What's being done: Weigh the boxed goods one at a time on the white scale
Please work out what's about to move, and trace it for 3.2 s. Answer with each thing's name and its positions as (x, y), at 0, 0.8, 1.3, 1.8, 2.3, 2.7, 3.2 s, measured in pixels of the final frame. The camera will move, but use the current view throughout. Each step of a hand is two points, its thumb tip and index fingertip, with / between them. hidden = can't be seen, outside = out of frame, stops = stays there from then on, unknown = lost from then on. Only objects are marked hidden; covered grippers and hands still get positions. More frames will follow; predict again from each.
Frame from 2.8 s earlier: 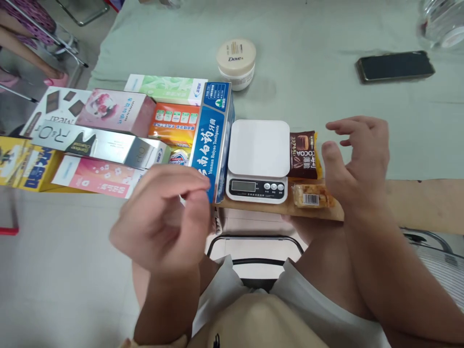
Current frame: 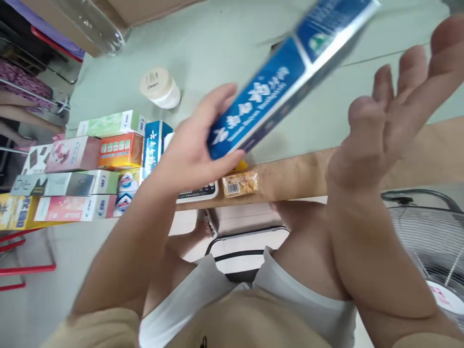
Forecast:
blue Yunnan Baiyao toothpaste box: (290, 77) (293, 122) stops
blue Yunnan Baiyao toothpaste box: (154, 147) (154, 147) (154, 147) (132, 175) (120, 174) (122, 161) (157, 160)
left hand: (248, 157)/(237, 93) (244, 129)/(244, 132) (138, 136)/(152, 130) (140, 200)/(144, 185) (124, 204)/(129, 185) (128, 218)/(124, 185) (151, 198)/(141, 168)
right hand: (354, 114)/(417, 26) (316, 125)/(330, 99) (258, 148)/(262, 116) (164, 212)/(151, 192) (146, 209)/(138, 194) (157, 208)/(140, 195) (179, 209)/(164, 188)

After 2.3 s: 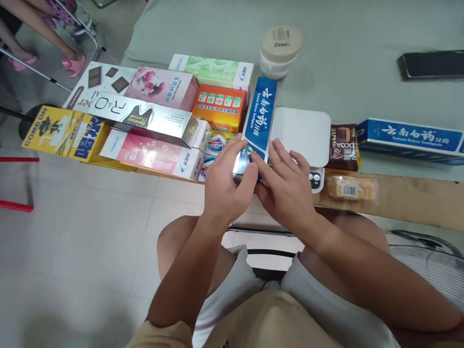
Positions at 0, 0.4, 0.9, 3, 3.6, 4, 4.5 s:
blue Yunnan Baiyao toothpaste box: (257, 126) (304, 110) (326, 124) (429, 159) (417, 159) (432, 161) (441, 160)
left hand: (251, 162)/(251, 142) (290, 181)/(291, 140) (306, 165)/(287, 128) (375, 135)/(368, 125) (381, 133)/(371, 121) (409, 142)/(370, 115) (370, 160)/(372, 174)
right hand: (253, 176)/(248, 156) (285, 179)/(283, 157) (336, 188)/(339, 159) (420, 176)/outside outside (455, 158)/outside outside

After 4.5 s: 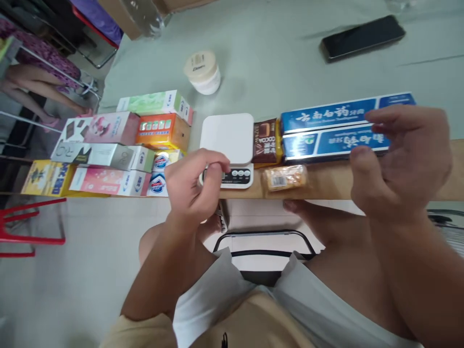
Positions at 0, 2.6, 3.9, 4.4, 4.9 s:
silver R&O toothpaste box: (91, 154) (218, 135) (380, 171) (364, 169) (364, 169)
left hand: (216, 165)/(232, 174) (198, 143)/(197, 125) (353, 260)/(345, 194) (341, 232)/(350, 213) (78, 185)/(91, 189)
right hand: (349, 154)/(358, 118) (236, 153)/(228, 146) (426, 188)/(420, 159) (405, 174)/(425, 155) (196, 190)/(194, 182)

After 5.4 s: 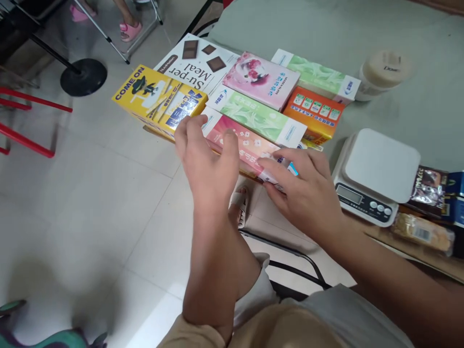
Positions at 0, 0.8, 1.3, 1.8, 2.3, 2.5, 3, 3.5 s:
pink floral toothpaste box: (246, 147) (462, 160) (421, 150) (420, 148) outside outside outside outside
left hand: (228, 135)/(211, 119) (426, 165)/(407, 132) (397, 154)/(369, 119) (416, 151)/(391, 126) outside outside outside outside
right hand: (271, 179)/(258, 164) outside outside (442, 186)/(433, 164) outside outside outside outside

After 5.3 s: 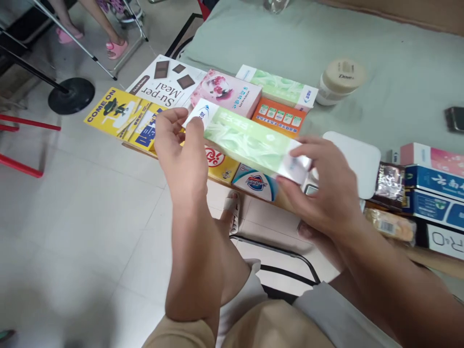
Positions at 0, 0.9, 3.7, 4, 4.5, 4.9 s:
green leaf-pattern toothpaste box: (248, 141) (452, 155) stops
left hand: (200, 122)/(195, 115) (329, 169)/(319, 146) (291, 142)/(288, 159) (256, 133)/(257, 145) (260, 116)/(259, 118) (277, 94)/(282, 92)
right hand: (279, 177)/(284, 158) (437, 161)/(425, 151) (343, 180)/(339, 162) (288, 180)/(281, 165) (297, 109)/(299, 88) (292, 110)/(292, 92)

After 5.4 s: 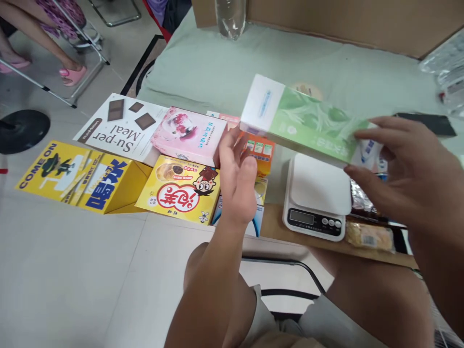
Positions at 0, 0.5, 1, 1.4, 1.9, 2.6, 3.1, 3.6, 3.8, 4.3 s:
green leaf-pattern toothpaste box: (312, 123) outside (463, 190) (449, 185) (444, 186) (441, 185) (460, 180) (449, 180) stops
pink floral toothpaste box: (221, 119) (221, 119) (221, 119) (221, 119) (221, 119) (221, 119) (221, 119) (221, 119) (238, 124) (246, 120)
left hand: (254, 155)/(242, 125) (436, 252)/(423, 188) (441, 199)/(412, 162) (438, 174)/(406, 152) (445, 193)/(389, 168) (420, 179)/(391, 154) (441, 174)/(400, 158) (350, 140)/(341, 145) (302, 143)/(288, 134) (300, 146)/(281, 138)
right hand: (340, 166)/(341, 138) outside outside outside outside outside unknown

